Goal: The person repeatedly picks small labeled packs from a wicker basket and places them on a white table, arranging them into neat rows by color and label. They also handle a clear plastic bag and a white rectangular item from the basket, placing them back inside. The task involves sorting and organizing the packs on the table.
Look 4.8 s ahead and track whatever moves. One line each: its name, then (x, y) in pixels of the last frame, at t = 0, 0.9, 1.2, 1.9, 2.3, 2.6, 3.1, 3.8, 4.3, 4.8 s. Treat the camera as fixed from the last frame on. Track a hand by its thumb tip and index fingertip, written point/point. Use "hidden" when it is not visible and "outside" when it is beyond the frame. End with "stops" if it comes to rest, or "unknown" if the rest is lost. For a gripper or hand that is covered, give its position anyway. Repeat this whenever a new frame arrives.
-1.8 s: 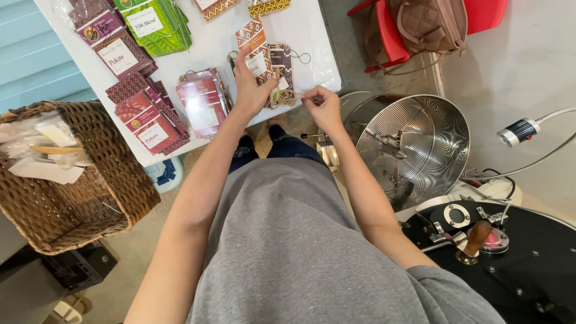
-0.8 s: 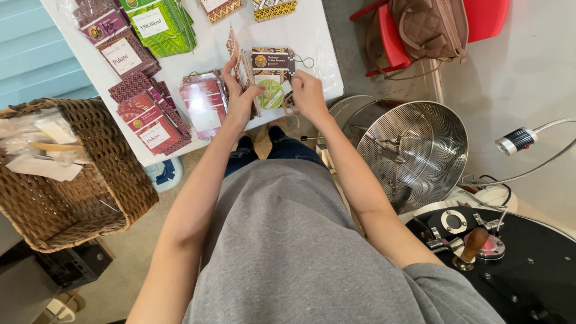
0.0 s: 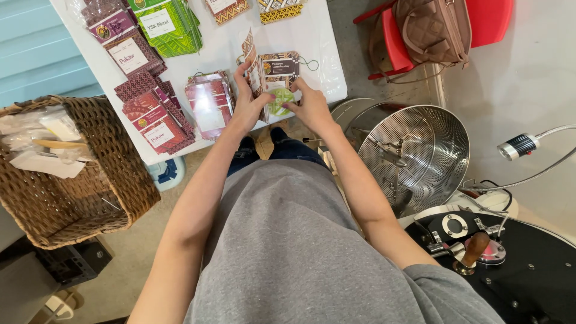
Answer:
stack of orange and brown patterned packs: (253, 70) (253, 70) (253, 69) (255, 73) (270, 90) (263, 97) (266, 115) (233, 120) (231, 119) (229, 116)
round green tag: (281, 101) (309, 33) (301, 30) stops
left hand: (278, 96)/(253, 62) (271, 95)/(248, 64) (271, 96)/(248, 63) (274, 101)/(250, 68) (283, 114)/(266, 76) (267, 113)/(271, 86) (233, 101)/(262, 92) (227, 128)/(232, 96) (225, 125)/(229, 97) (222, 125)/(229, 92)
right hand: (284, 107)/(290, 94) (314, 41)/(325, 46) (305, 41)/(320, 40) (316, 50)/(324, 49) (310, 48)/(312, 39) (268, 60)/(261, 57) (254, 79)/(245, 70) (233, 79)/(220, 66) (232, 76)/(220, 66) (229, 74)/(218, 67)

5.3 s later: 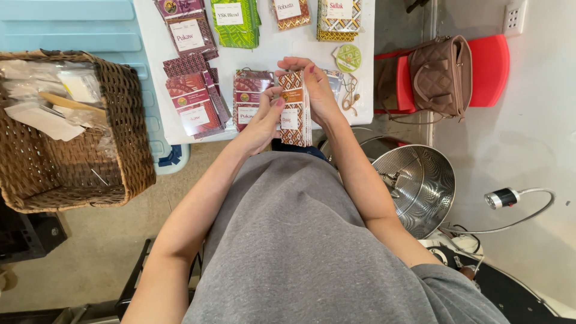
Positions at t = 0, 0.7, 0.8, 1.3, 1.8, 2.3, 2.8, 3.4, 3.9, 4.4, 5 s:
stack of orange and brown patterned packs: (292, 108) outside outside outside outside hidden hidden hidden hidden hidden hidden
stack of dark brown Matahom packs: (333, 88) (333, 88) (333, 88) (333, 88) (333, 88) (333, 88) (323, 94) (325, 89) (324, 90) (319, 92) (293, 104)
stack of yellow Sidlak packs: hidden hidden hidden hidden hidden hidden hidden hidden hidden (333, 95) (320, 101)
left hand: (282, 103)/(283, 92) (243, 29)/outside (237, 8)/outside outside (232, 20)/outside (303, 103)/(297, 81) (300, 98)/(300, 91) (345, 101)/(307, 79) (342, 100)/(306, 77) (333, 106)/(319, 84) (306, 115)/(304, 95)
right hand: (308, 63)/(285, 61) (263, 19)/(261, 2) outside outside outside (338, 100)/(344, 92) (316, 111)/(340, 88) (321, 113)/(332, 99) (330, 96)/(328, 87) (349, 95)/(343, 82) (330, 105)/(331, 82)

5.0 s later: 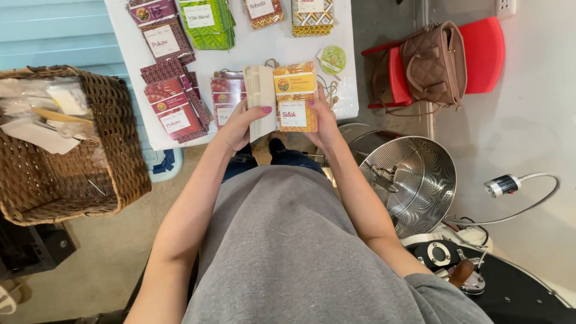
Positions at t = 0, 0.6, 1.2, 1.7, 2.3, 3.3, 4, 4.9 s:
stack of dark brown Matahom packs: (259, 101) (236, 92) (274, 43) (289, 39) (278, 57) (261, 75) (232, 73) outside
stack of yellow Sidlak packs: (295, 97) (273, 83) outside outside stops
left hand: (275, 111)/(275, 92) (243, 86)/(244, 80) (269, 47)/(273, 42) (277, 50)/(275, 33) (260, 70)/(267, 61) (243, 90)/(236, 92) (226, 83)/(222, 67) outside
right hand: (304, 101)/(306, 78) (281, 83)/(283, 65) outside (311, 11)/(309, 5) (302, 33)/(294, 35) (291, 48)/(280, 43) (233, 61)/(244, 46) outside

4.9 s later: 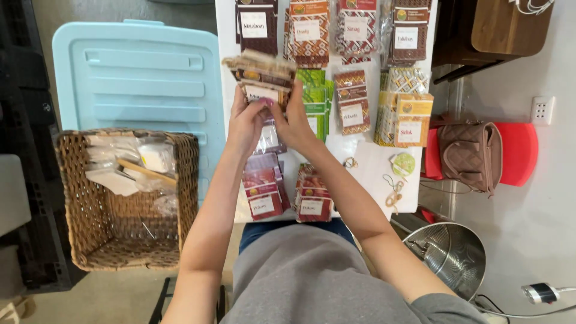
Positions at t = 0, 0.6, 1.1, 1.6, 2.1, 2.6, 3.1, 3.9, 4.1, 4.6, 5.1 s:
stack of dark brown Matahom packs: (264, 83) (256, 17) (261, 28) (261, 28) (261, 28) hidden hidden hidden hidden hidden hidden
crumpled clear plastic bag: (166, 205) (166, 205) (166, 205) (166, 205) (166, 205) (149, 221) (123, 242) (136, 274) (126, 271) (134, 263) (137, 276)
left hand: (266, 102)/(255, 74) (252, 36)/(240, 28) (264, 110)/(265, 105) (228, 218)/(219, 211) (148, 263)/(145, 257) (131, 254)/(120, 249) (102, 245)/(107, 247) (90, 268)/(94, 269) (84, 276)/(82, 278) (133, 293)/(96, 285) (110, 270)/(120, 272)
right hand: (272, 101)/(280, 78) (264, 35)/(285, 5) (282, 109)/(276, 100) (220, 218)/(214, 222) (164, 232)/(159, 229) (150, 221)/(151, 214) (137, 234)/(133, 236) (141, 246)/(150, 249) (159, 247)/(163, 237) (154, 258)/(154, 245) (148, 274)/(162, 283)

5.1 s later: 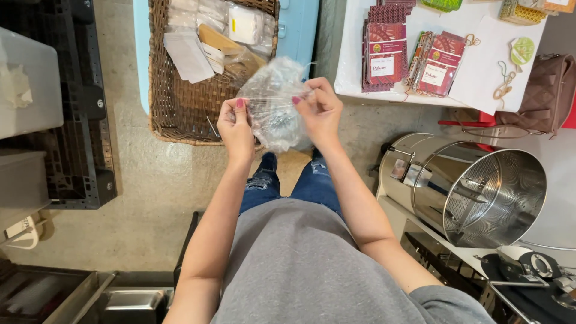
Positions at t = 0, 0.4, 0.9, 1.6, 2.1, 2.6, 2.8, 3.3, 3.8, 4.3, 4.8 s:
crumpled clear plastic bag: (275, 103) (266, 109) (249, 104) (263, 105) (261, 111) (283, 127) (288, 124) (282, 118) (281, 118) (321, 92) (349, 45)
left hand: (240, 99)/(248, 105) (216, 91)/(225, 102) (233, 101)/(238, 107) (222, 101)/(234, 111) (211, 103)/(226, 117) (237, 110)/(247, 126) (240, 109)/(252, 126) (225, 109)/(240, 121) (238, 118)/(245, 120) (263, 70)/(276, 75) (316, 47)/(313, 57)
right hand: (295, 96)/(307, 109) (303, 96)/(320, 95) (276, 117)/(287, 113) (317, 89)/(318, 84) (325, 101)/(325, 106) (312, 98)/(314, 99) (328, 92)/(334, 89) (333, 86)/(339, 71) (304, 110)/(314, 111) (393, 85)/(393, 87) outside/(421, 4)

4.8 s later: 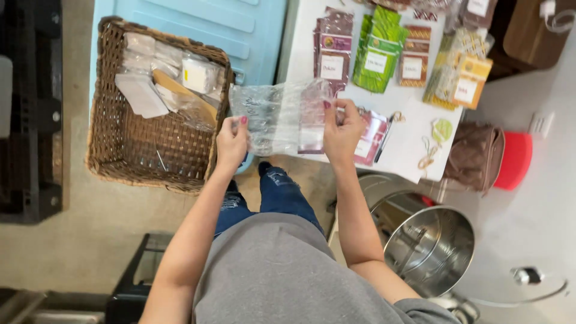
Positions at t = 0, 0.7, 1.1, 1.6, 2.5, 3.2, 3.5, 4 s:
crumpled clear plastic bag: (281, 117) (252, 55) stops
clear plastic bag: (193, 112) (193, 112) (188, 109) (165, 102) (274, 77) (268, 79) stops
left hand: (247, 118)/(246, 124) (212, 147)/(206, 140) (194, 142)/(190, 137) (137, 120)/(121, 111) (161, 139)/(165, 136) (150, 154)/(152, 149) (154, 108)/(158, 96) (159, 94)/(162, 87)
right hand: (329, 100)/(329, 104) (256, 38)/(254, 16) (198, 110)/(193, 90) (179, 94)/(183, 95) (274, 63)/(269, 63) (193, 128)/(192, 116) (190, 123)/(192, 117) (181, 123)/(182, 123)

